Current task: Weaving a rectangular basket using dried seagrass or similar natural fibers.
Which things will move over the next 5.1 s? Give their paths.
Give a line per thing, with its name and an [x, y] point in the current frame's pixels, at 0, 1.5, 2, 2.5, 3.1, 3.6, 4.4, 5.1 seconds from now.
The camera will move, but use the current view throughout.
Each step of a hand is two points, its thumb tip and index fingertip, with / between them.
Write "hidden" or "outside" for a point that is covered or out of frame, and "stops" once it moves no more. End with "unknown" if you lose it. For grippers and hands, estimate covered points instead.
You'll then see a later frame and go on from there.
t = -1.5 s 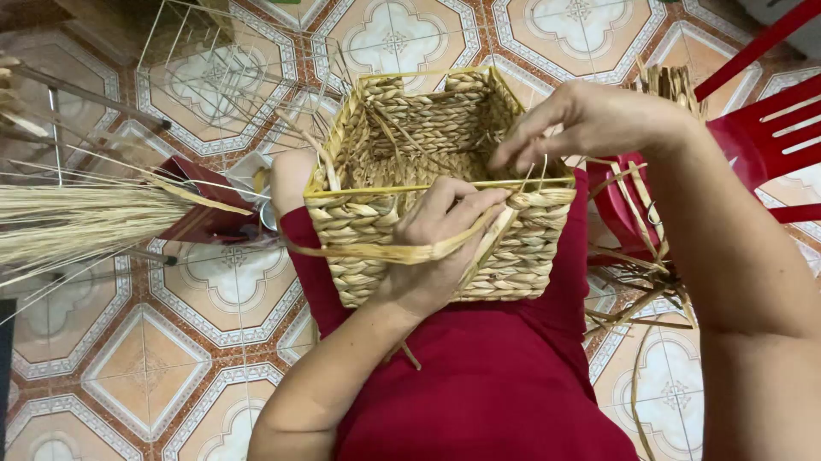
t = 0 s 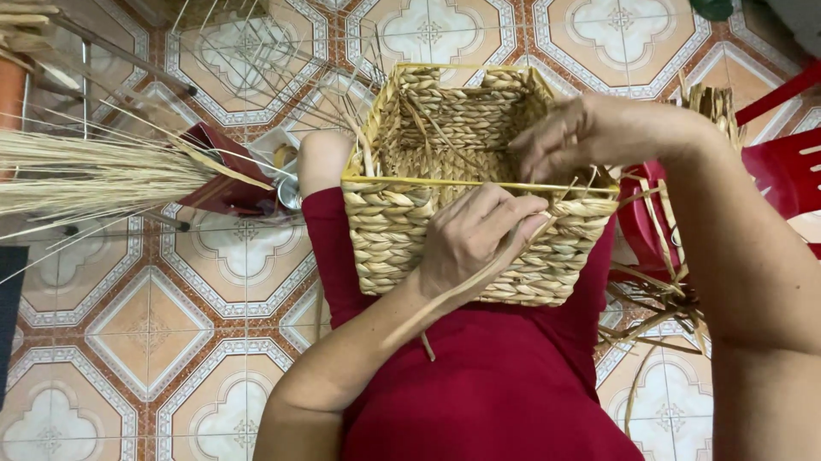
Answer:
woven rectangular basket: [472, 186] [470, 192] [465, 199] [488, 212] [480, 185] [474, 181] [483, 184] [482, 181]
long seagrass weaving strand: [481, 279] hidden hidden [631, 208] [645, 221] [625, 222] [649, 240] [649, 240]
seagrass weaving strand: [426, 343] [426, 343] [426, 343] [426, 343] [528, 206] [372, 236] [412, 209] [397, 213]
right hand: [543, 193]/[520, 194] [541, 217]/[577, 149] [532, 192]/[555, 129] [718, 154]/[665, 167] outside/[792, 258] outside/[774, 265] [711, 370]/[654, 363] [530, 207]/[489, 188]

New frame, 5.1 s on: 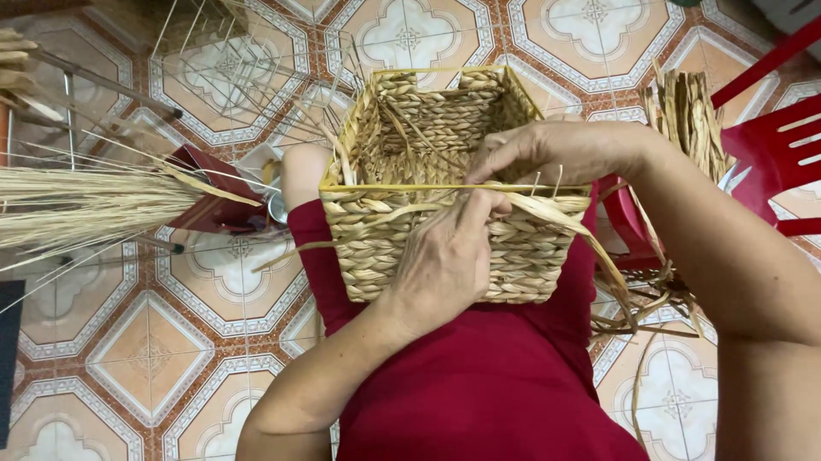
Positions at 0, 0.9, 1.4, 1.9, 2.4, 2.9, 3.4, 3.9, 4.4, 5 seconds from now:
seagrass weaving strand: [372, 224] [530, 165] [559, 110] [564, 190] [542, 204] [530, 204] [537, 217] [543, 200] [536, 217] [588, 234]
left hand: [479, 226]/[495, 204] [511, 197]/[510, 179] [524, 190]/[541, 189] [539, 211]/[533, 221] [513, 214]/[511, 217] [511, 209]/[507, 204] [509, 210]/[502, 200] [493, 229]/[501, 213] [495, 222]/[505, 192] [490, 196]/[504, 200]
right hand: [504, 209]/[463, 193] [553, 159]/[529, 153] [572, 196]/[550, 184] [571, 205]/[558, 185] [553, 222]/[554, 204] [538, 212]/[550, 206] [556, 235]/[564, 220] [577, 209]/[576, 187] [580, 263]/[574, 235] [663, 260]/[671, 243]

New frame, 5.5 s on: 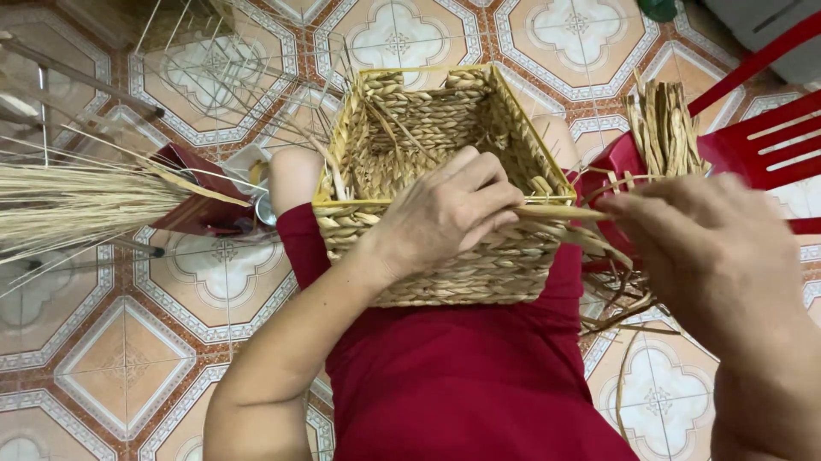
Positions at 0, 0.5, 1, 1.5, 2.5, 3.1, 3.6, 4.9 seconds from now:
long seagrass weaving strand: [584, 239] [600, 240] [649, 218] [590, 212] [634, 255] [567, 256] [580, 250] [692, 260]
seagrass weaving strand: [564, 213] [533, 213] [553, 240] [571, 246] [610, 238] [582, 213] [577, 204] [603, 237]
left hand: [509, 221]/[512, 201] [509, 207]/[510, 196] [515, 214]/[529, 196] [525, 204]/[531, 194] [527, 205]/[532, 196] [545, 218]/[564, 203] [545, 218]/[553, 192] [552, 234]/[560, 220]
right hand: [603, 244]/[603, 224] [534, 217]/[537, 193] [585, 233]/[603, 191] [599, 245]/[623, 210] [554, 205]/[552, 172] [581, 222]/[616, 201] [587, 214]/[616, 209] [744, 216]/[745, 201]

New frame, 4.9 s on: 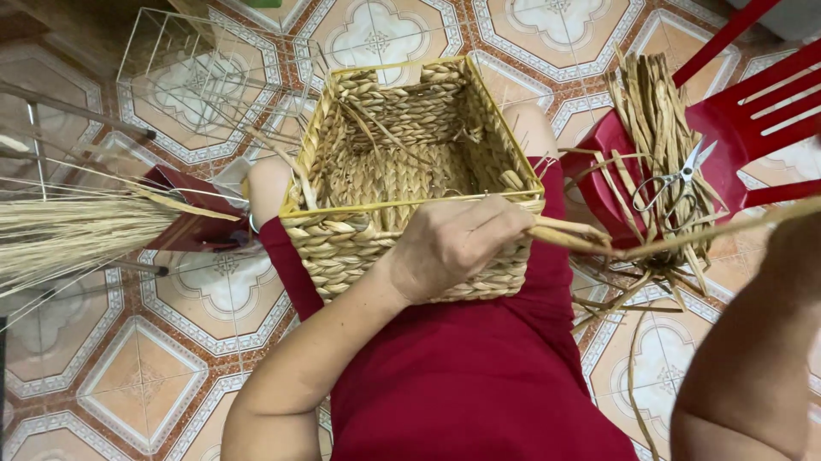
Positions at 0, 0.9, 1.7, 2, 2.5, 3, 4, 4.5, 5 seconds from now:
long seagrass weaving strand: [667, 243] [472, 111] [411, 210] [404, 220] [399, 229] [413, 260] [557, 250] stops
seagrass weaving strand: [571, 230] [568, 249] [567, 243] [564, 241] [568, 235] [558, 235] [591, 146] [547, 182] [570, 205]
left hand: [521, 232]/[526, 217] [501, 248]/[515, 221] [505, 233]/[512, 229] [502, 233]/[510, 228] [501, 227]/[504, 222] [501, 237]/[503, 226] [501, 196]/[492, 147] [489, 202]/[494, 181] [496, 207]/[500, 183]
right hand: [718, 191]/[717, 176] [528, 210]/[530, 193] [536, 187]/[526, 182] [534, 188]/[526, 184] [529, 184]/[519, 177] [524, 185]/[520, 184] [654, 127]/[654, 127] [558, 180]/[536, 177] [669, 128]/[662, 133]

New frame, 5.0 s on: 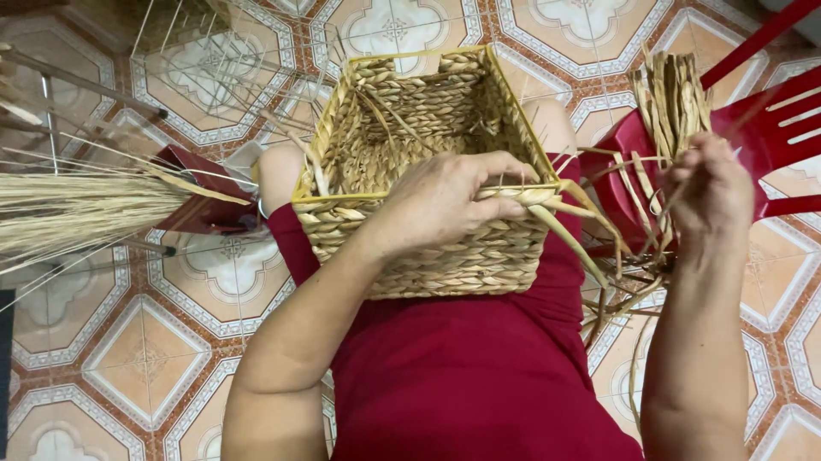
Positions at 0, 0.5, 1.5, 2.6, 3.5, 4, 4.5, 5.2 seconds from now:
woven rectangular basket: [423, 177] [430, 178] [428, 179] [405, 189] [406, 191] [396, 197] [406, 189] [412, 181]
metal scissors: [741, 173] [741, 173] [723, 182] [549, 215] [683, 122] [689, 184] [682, 199] [682, 199]
seagrass weaving strand: [597, 211] [646, 201] [571, 192] [571, 192] [571, 192] [571, 192] [530, 198] [514, 203]
left hand: [521, 208]/[526, 184] [520, 212]/[530, 187] [498, 208]/[507, 189] [437, 229]/[435, 215] [433, 225]/[429, 207] [451, 213]/[451, 190] [477, 202]/[479, 197] [495, 216]/[473, 200]
right hand: [705, 137]/[697, 141] outside [673, 213]/[705, 199] [600, 257]/[576, 167] [674, 134]/[684, 96] [667, 214]/[702, 192] [535, 263]/[542, 205] [505, 256]/[509, 213]

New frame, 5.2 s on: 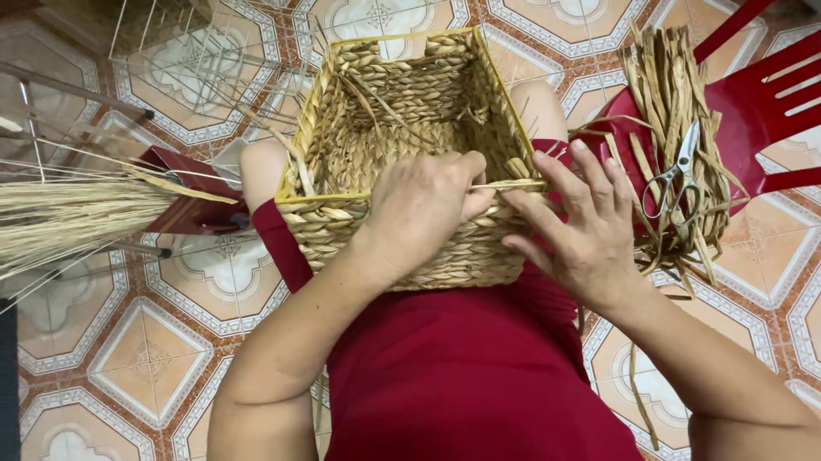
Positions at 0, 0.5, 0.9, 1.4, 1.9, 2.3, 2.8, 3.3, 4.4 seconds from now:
woven rectangular basket: [408, 164] [406, 166] [402, 169] [405, 167] [401, 168] [357, 193] [459, 211] [444, 165] [423, 168]
long seagrass weaving strand: [572, 242] [572, 242] [572, 242] [543, 215] [552, 164] [485, 64] [449, 26] [391, 111] [411, 122]
seagrass weaving strand: [513, 186] [531, 178] [556, 175] [574, 172] [558, 156] [553, 149] [495, 174] [462, 222] [497, 296]
left hand: [494, 196]/[471, 181] [484, 189]/[477, 163] [516, 192]/[516, 176] [513, 178]/[524, 175] [566, 187]/[532, 173] [456, 136]/[435, 147] [334, 161]/[315, 179] [289, 173]/[291, 164] [302, 163]/[301, 151]
right hand: [505, 238]/[509, 193] [553, 214]/[549, 187] [582, 171]/[585, 165] [545, 236]/[562, 185] [544, 161]/[543, 147] [519, 237]/[522, 199] [613, 113]/[590, 119] [587, 150]/[586, 139] [304, 202]/[291, 193]

